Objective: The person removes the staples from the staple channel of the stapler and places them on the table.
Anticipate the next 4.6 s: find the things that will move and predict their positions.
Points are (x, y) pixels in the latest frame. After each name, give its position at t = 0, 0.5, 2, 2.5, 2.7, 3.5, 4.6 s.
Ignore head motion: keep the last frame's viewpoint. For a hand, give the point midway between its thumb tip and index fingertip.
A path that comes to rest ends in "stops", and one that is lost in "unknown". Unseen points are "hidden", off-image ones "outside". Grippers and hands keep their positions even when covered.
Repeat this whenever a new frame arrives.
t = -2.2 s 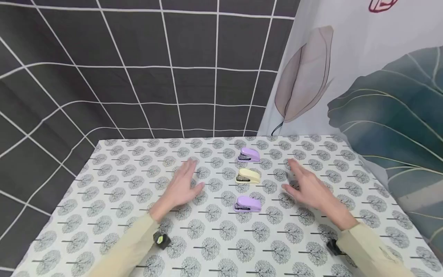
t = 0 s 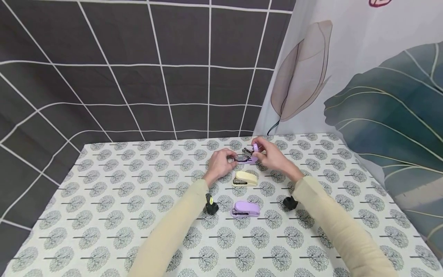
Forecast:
right hand: (256, 151) (260, 151) (275, 145) (250, 158) (249, 158) stops

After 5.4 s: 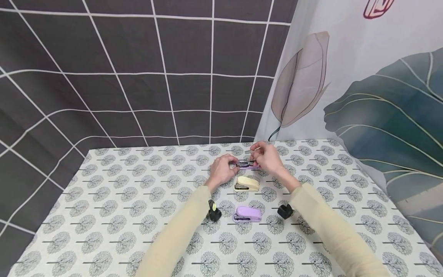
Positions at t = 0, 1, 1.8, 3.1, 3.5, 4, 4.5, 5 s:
strip of silver staples: (255, 151) (275, 146) (285, 151) (285, 162) stops
right hand: (254, 153) (274, 148) (285, 151) (285, 164) stops

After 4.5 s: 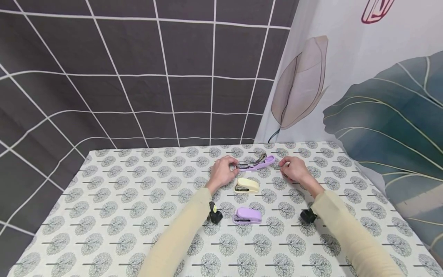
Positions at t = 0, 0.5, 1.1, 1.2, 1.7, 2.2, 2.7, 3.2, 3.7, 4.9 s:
left hand: (242, 168) (242, 168) (242, 168) (242, 168) (235, 171) (240, 190) stops
right hand: (286, 168) (285, 168) (293, 168) (293, 170) (271, 180) (247, 183) (246, 184) (245, 184) (247, 184) (254, 180)

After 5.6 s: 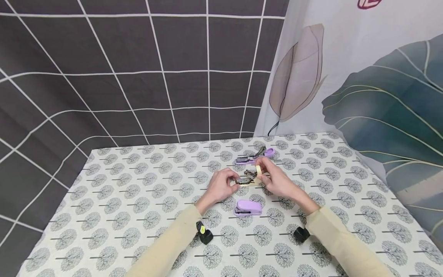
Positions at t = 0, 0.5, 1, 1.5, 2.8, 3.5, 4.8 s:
right hand: (260, 173) (263, 174) (266, 174) (269, 175) (263, 172) (249, 182) (247, 183)

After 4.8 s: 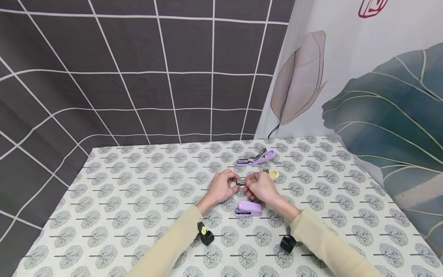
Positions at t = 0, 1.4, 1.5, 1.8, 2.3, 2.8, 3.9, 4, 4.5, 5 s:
strip of silver staples: hidden hidden hidden hidden (251, 174) (254, 172) (260, 169) (261, 168) (267, 167) (272, 166)
right hand: (248, 184) (248, 180) (248, 180) (250, 180) (251, 178) (253, 176) (260, 170) (261, 170) (265, 169) (272, 168)

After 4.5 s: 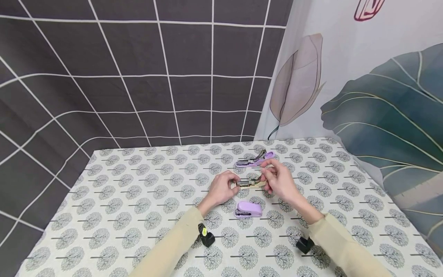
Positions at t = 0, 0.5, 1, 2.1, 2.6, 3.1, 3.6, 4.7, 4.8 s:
strip of silver staples: (267, 168) (272, 166) (278, 166) (291, 168) (293, 171) (295, 175) (294, 180) (292, 184) (291, 184)
right hand: (265, 170) (271, 169) (277, 168) (289, 170) (293, 173) (295, 176) (294, 181) (292, 185) (292, 185)

